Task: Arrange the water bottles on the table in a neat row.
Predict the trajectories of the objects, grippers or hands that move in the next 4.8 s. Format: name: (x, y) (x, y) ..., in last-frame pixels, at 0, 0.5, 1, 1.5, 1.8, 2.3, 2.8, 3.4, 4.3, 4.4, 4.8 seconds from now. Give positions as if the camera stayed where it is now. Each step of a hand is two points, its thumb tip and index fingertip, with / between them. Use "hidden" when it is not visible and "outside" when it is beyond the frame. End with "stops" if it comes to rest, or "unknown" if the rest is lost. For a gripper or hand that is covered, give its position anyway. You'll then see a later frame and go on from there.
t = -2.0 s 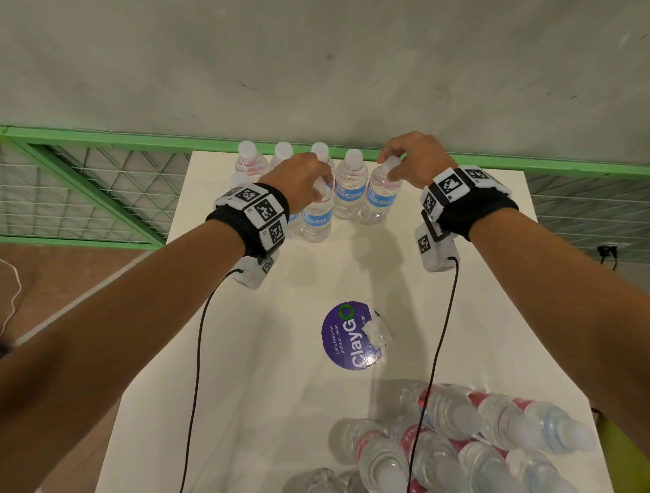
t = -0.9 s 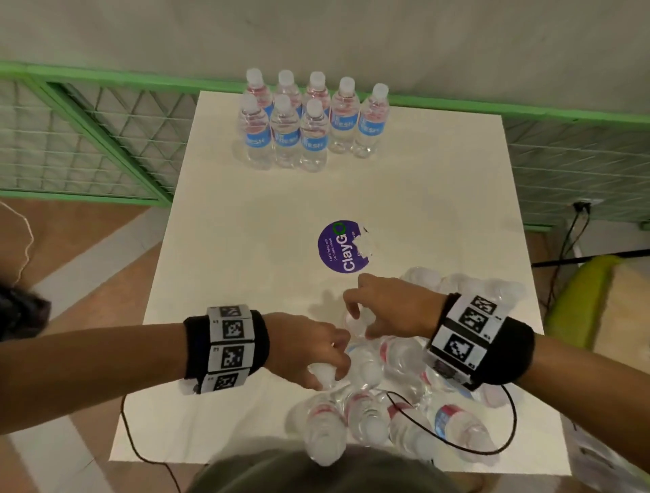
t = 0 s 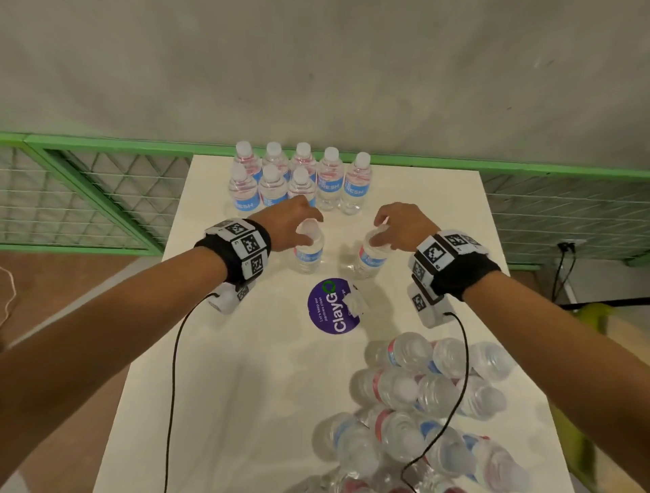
small clear water bottle: (309, 248) (327, 227) (332, 219) (331, 206) stops
small clear water bottle: (372, 253) (380, 231) (381, 222) (388, 198) (385, 191) (383, 186) (384, 188) (383, 189) stops
left hand: (312, 239)/(320, 220) (328, 212)/(336, 201) (338, 199)/(343, 188) (337, 187)/(339, 179) (340, 185)/(339, 173) stops
right hand: (372, 243)/(377, 228) (389, 218)/(382, 207) (392, 204)/(390, 193) (398, 183)/(394, 170) (394, 176)/(392, 162) (392, 172)/(389, 160) (375, 177)/(379, 152) (385, 170)/(384, 164) (359, 171)/(360, 154) (360, 168)/(360, 156) (359, 165)/(358, 152)

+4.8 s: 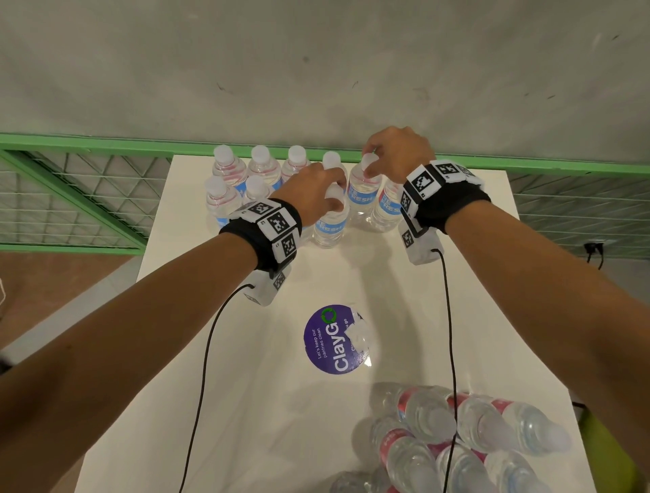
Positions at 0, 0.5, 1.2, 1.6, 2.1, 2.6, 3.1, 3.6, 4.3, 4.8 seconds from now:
small clear water bottle: (389, 204) (395, 200) (394, 195) (398, 189) stops
small clear water bottle: outside outside outside outside outside (370, 485) (268, 343) (233, 283) (232, 281) (235, 252)
small clear water bottle: (424, 411) (424, 411) (424, 411) (424, 411) (424, 411) (414, 410) (364, 321) (352, 290) (355, 282) (369, 234)
left hand: (342, 202)/(341, 183) (345, 202)/(342, 182) (338, 203)/(341, 182) (335, 210)/(342, 178) outside outside (249, 383)/(261, 359) (220, 291)/(203, 270) (221, 283)/(222, 258) (221, 243)/(224, 221)
right hand: (364, 175)/(364, 157) (412, 192)/(405, 173) (410, 183)/(403, 165) (412, 186)/(405, 154) (432, 434)/(412, 405) (437, 433)/(421, 411) (368, 319)/(375, 303) (341, 282)/(352, 264) (357, 280)/(358, 258) (371, 220)/(375, 203)

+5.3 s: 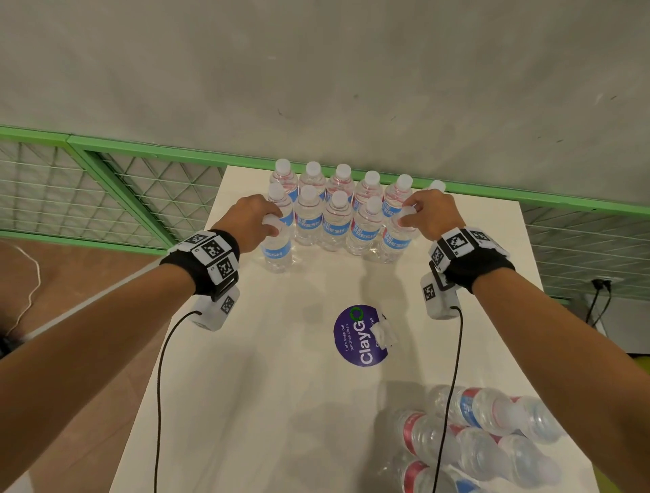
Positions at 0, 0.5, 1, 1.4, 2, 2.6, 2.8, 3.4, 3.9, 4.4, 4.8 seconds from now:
small clear water bottle: outside outside outside outside outside outside (320, 491) (283, 281) (295, 261) (304, 247) (305, 242)
small clear water bottle: (425, 435) (425, 435) (425, 435) (425, 435) (425, 435) (420, 435) (407, 404) (363, 304) (410, 268) (420, 247) (423, 241)
left hand: (276, 229)/(278, 213) (276, 224)/(277, 209) (274, 227)/(276, 213) (274, 227)/(275, 212) (327, 418)/(334, 400) outside (316, 490)/(330, 466) (286, 277)/(286, 256) (292, 248)/(300, 232) (299, 230)/(310, 218) (299, 226)/(311, 213)
right hand: (400, 220)/(405, 208) (398, 217)/(405, 203) (396, 216)/(402, 204) (396, 215)/(402, 202) (410, 393)/(404, 372) (436, 456)/(423, 438) (415, 405)/(408, 390) (361, 291)/(368, 280) (417, 253)/(418, 242) (428, 234)/(427, 220) (432, 227)/(427, 215)

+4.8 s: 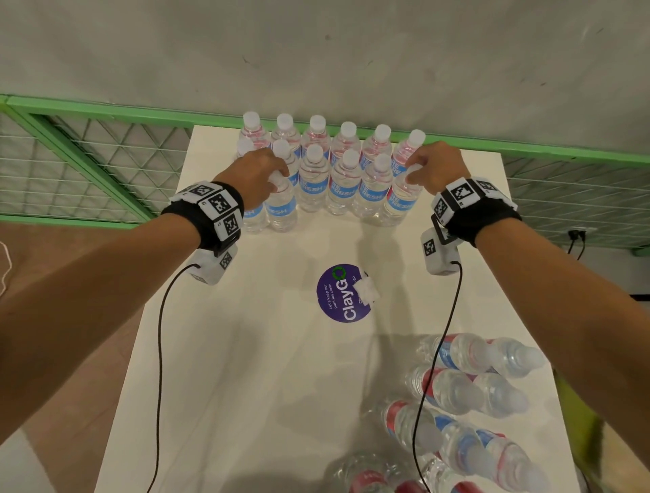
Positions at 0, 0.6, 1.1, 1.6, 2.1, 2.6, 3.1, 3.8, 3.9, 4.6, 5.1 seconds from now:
small clear water bottle: (368, 481) (368, 481) (368, 481) outside (266, 310) (242, 256) (242, 241) (239, 233) stops
small clear water bottle: (409, 424) (409, 424) (409, 424) (400, 416) (336, 310) (321, 254) (322, 228) (313, 207) stops
left hand: (272, 184)/(284, 170) (279, 189)/(286, 170) (332, 335)/(340, 321) outside (258, 318)/(270, 299) (241, 245)/(239, 228) (240, 224)/(239, 209) (238, 218)/(240, 200) (237, 218)/(240, 200) (234, 219)/(238, 201) (239, 218)/(241, 201)
right hand: (411, 180)/(406, 167) (412, 176)/(409, 159) (413, 323)/(405, 304) (418, 444)/(404, 420) (346, 305)/(342, 297) (313, 243)/(318, 227) (319, 214)/(321, 199) (311, 193)/(309, 173) (310, 193)/(309, 173) (309, 193)/(309, 172) (316, 199)/(315, 171)

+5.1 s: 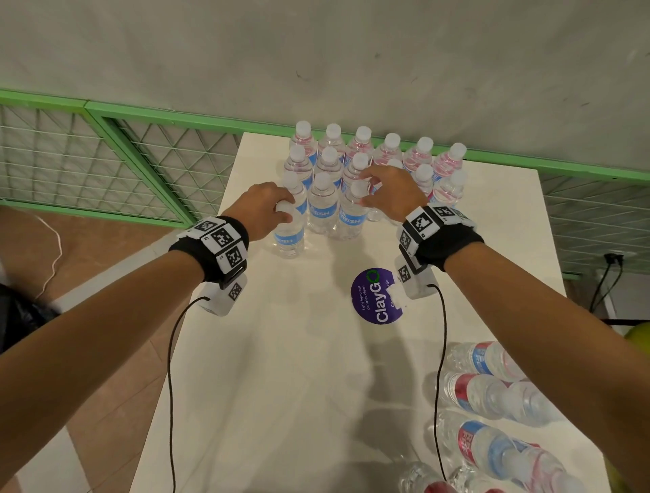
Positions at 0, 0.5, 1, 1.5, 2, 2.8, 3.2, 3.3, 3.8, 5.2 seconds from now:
small clear water bottle: (288, 231) (297, 245) (297, 245) (297, 245) (297, 245) (297, 245) (297, 245) (297, 245) (297, 245) (286, 230)
small clear water bottle: (429, 483) (429, 483) outside (320, 294) (308, 246) (317, 232) stops
small clear water bottle: (480, 394) (480, 394) (468, 389) (389, 298) (382, 252) (385, 220) (383, 217) (383, 216) (382, 215) (386, 211)
left hand: (290, 216)/(291, 201) (378, 345)/(385, 327) outside (323, 297)/(336, 283) (319, 243)/(320, 219) (325, 219)/(326, 200) (325, 219)/(327, 200) (325, 219)/(327, 201) (326, 219)/(327, 200) (286, 222)/(290, 204)
right hand: (361, 202)/(360, 177) (460, 368)/(451, 347) (485, 401)/(475, 387) (400, 284)/(398, 273) (387, 239)/(391, 227) (394, 206)/(390, 192) (391, 203)/(389, 188) (390, 203)/(388, 187) (388, 204)/(388, 188) (319, 218)/(315, 195)

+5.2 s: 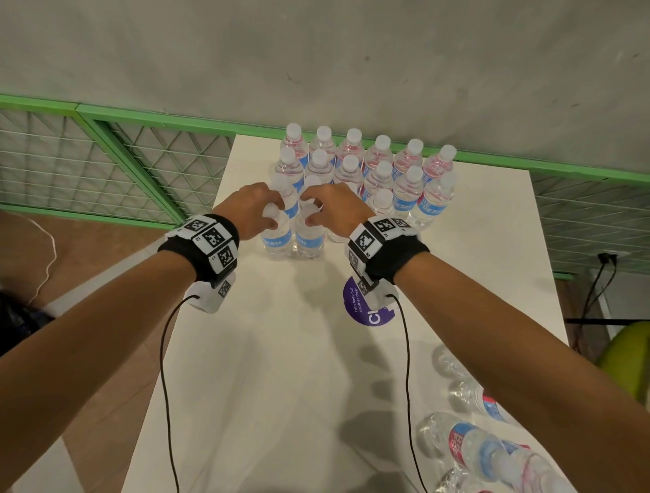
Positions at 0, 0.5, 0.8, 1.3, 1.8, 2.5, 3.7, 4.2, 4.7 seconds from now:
small clear water bottle: (309, 232) (310, 234) (311, 234) (324, 251) stops
small clear water bottle: (473, 449) (473, 449) (473, 449) (473, 449) (479, 451) (347, 295) (341, 241) stops
small clear water bottle: (532, 473) (532, 473) (532, 473) (532, 473) (519, 472) (394, 328) (408, 232) (404, 226) (403, 222)
left hand: (276, 225)/(280, 207) (277, 223)/(282, 206) (276, 225)/(280, 206) (415, 402)/(431, 385) (486, 454)/(508, 451) (332, 279)/(360, 285) (346, 229)/(355, 218) (348, 229)/(351, 213) (348, 229)/(351, 214)
right hand: (309, 221)/(304, 198) (309, 221)/(305, 207) (313, 229)/(308, 201) (474, 394)/(470, 385) outside/(540, 480) (411, 331)/(402, 322) (415, 220)/(414, 207) (414, 213)/(408, 200) (415, 209)/(408, 195)

